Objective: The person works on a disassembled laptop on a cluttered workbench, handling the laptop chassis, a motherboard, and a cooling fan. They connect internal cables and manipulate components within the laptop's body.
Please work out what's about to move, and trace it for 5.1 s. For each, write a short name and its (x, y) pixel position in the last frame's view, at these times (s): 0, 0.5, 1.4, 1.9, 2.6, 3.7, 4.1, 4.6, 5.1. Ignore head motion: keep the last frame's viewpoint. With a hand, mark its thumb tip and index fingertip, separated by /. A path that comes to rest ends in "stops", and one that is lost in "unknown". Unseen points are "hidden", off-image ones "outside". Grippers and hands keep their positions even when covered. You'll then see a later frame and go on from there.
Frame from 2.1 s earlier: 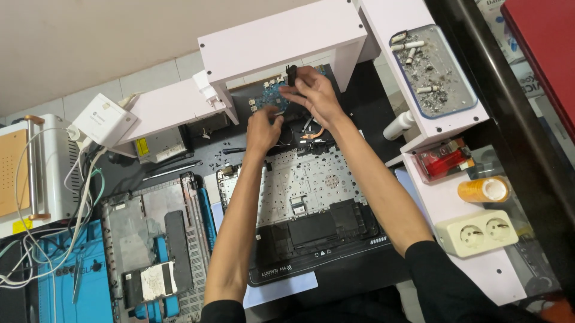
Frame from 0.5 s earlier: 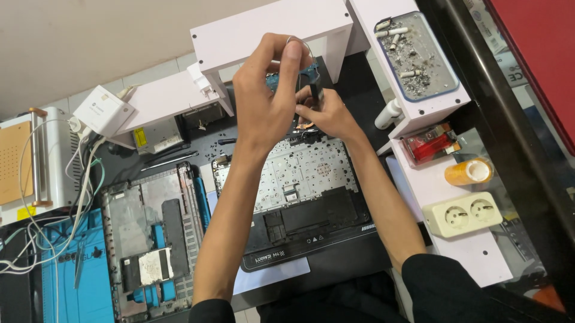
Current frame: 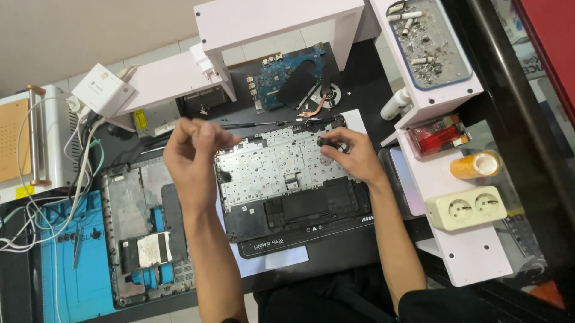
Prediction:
pair of small black laptop speakers joined by a thin white wire: (329, 143) (360, 159) (306, 204) (314, 206) (317, 209) (276, 215) (300, 216) (296, 216) (295, 212)
left hand: (209, 125)/(204, 147) (227, 190)/(220, 183) (231, 213)/(228, 202) (257, 188)/(258, 177) (301, 183)/(296, 171) (109, 277)/(125, 258) (225, 220)/(225, 214) (222, 224)/(220, 216) (224, 223)/(220, 220)
right hand: (321, 151)/(323, 141) (367, 163)/(367, 158) (345, 177)/(347, 164) (344, 178)/(345, 161) (322, 190)/(333, 178) (329, 178)/(324, 176) (357, 204)/(354, 204) (360, 201)/(356, 191) (360, 193)/(353, 187)

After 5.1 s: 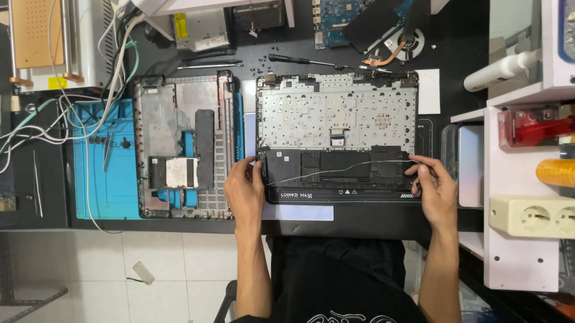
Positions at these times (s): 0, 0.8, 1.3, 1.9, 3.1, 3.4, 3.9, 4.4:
left hand: (256, 163)/(252, 159) (271, 173)/(261, 173) (270, 171)/(259, 166) (264, 170)/(256, 163) (253, 166)/(251, 161) (253, 163)/(249, 159) (263, 165)/(254, 160) (259, 167)/(254, 160)
right hand: (420, 167)/(412, 158) (417, 171)/(414, 161) (418, 172)/(414, 161) (417, 170)/(413, 160) (419, 170)/(416, 157) (418, 170)/(417, 157) (424, 169)/(426, 155) (424, 160)/(423, 152)

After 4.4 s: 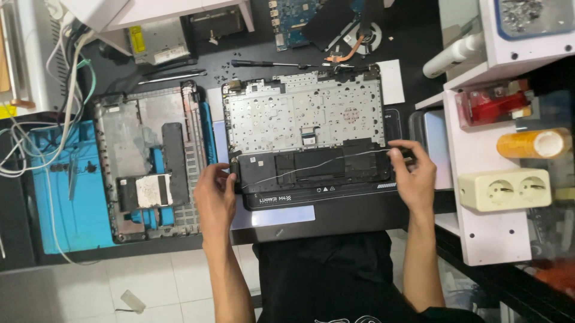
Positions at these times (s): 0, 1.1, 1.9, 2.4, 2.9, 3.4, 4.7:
left hand: (234, 175)/(228, 169) (236, 180)/(239, 168) (230, 182)/(238, 169) (244, 183)/(238, 172) stops
right hand: (393, 150)/(392, 143) (263, 186)/(260, 179) (261, 182)/(261, 177) (263, 184)/(266, 180) (264, 184)/(266, 180) (267, 190)/(267, 187) (266, 184)/(267, 182)

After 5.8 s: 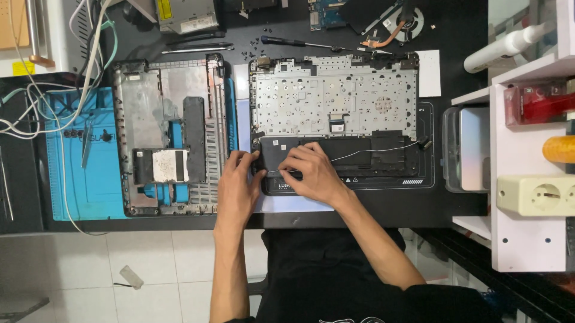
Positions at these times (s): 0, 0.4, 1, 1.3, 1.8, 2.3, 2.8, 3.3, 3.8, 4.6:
pair of small black laptop speakers joined by a thin white wire: (339, 159) (339, 158) (339, 158) (340, 159) (341, 163) (344, 161) (348, 162) (349, 171) (354, 183) (361, 184)
left hand: (263, 173)/(256, 153) (262, 171)/(257, 152) (265, 168)/(255, 155) (266, 169)/(254, 153) (274, 174)/(255, 155) (275, 172)/(255, 155) (275, 171)/(256, 155) (287, 169)/(255, 152) (289, 170)/(255, 152) (294, 192)/(299, 176)
right hand: (284, 172)/(285, 170) (284, 169)/(284, 167) (286, 174)/(285, 171) (289, 180)/(287, 176) (290, 178)/(288, 174) (294, 173)/(292, 167) (303, 169)/(302, 165) (305, 177)/(304, 171) (312, 189)/(310, 182) (319, 185)/(319, 182)

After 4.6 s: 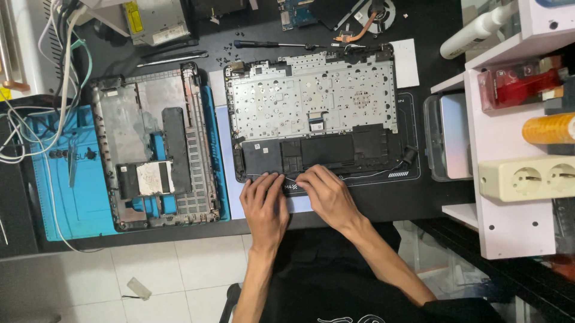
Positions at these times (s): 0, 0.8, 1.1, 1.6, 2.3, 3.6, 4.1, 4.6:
pair of small black laptop speakers joined by a thin white wire: (344, 179) (302, 176) (305, 175) (305, 174) (310, 175) stops
left hand: (280, 192)/(282, 176) (284, 191)/(284, 175) (290, 195)/(288, 177) (295, 196)/(292, 176) (303, 197)/(294, 177) (289, 201)/(288, 190) stops
right hand: (303, 183)/(302, 180) (311, 176)/(311, 174) (314, 176)/(315, 172) (314, 175)/(315, 173) (319, 177)/(321, 176) (316, 181)/(321, 180) stops

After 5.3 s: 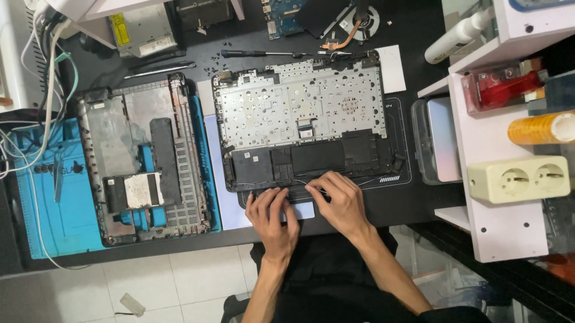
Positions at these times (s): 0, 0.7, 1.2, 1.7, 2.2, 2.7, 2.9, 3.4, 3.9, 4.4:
pair of small black laptop speakers joined by a thin white wire: (305, 183) (306, 183) (309, 181) (313, 178) (317, 179) (323, 177) (328, 175) (337, 174) (344, 172) (343, 174)
left hand: (286, 203)/(286, 191) (304, 201)/(299, 183) (309, 201)/(306, 183) (314, 205)/(308, 184) (314, 204)/(308, 184) (324, 203)/(318, 180) (325, 199)/(319, 178) (334, 201)/(329, 179) (342, 198)/(339, 176) (345, 202)/(344, 177)
right hand: (308, 187)/(313, 186) (311, 187)/(314, 184) (314, 185)/(317, 182) (320, 180)/(323, 177) (326, 178)/(330, 177) (333, 178)/(335, 175) (343, 177)/(345, 173) (352, 176)/(354, 172) stops

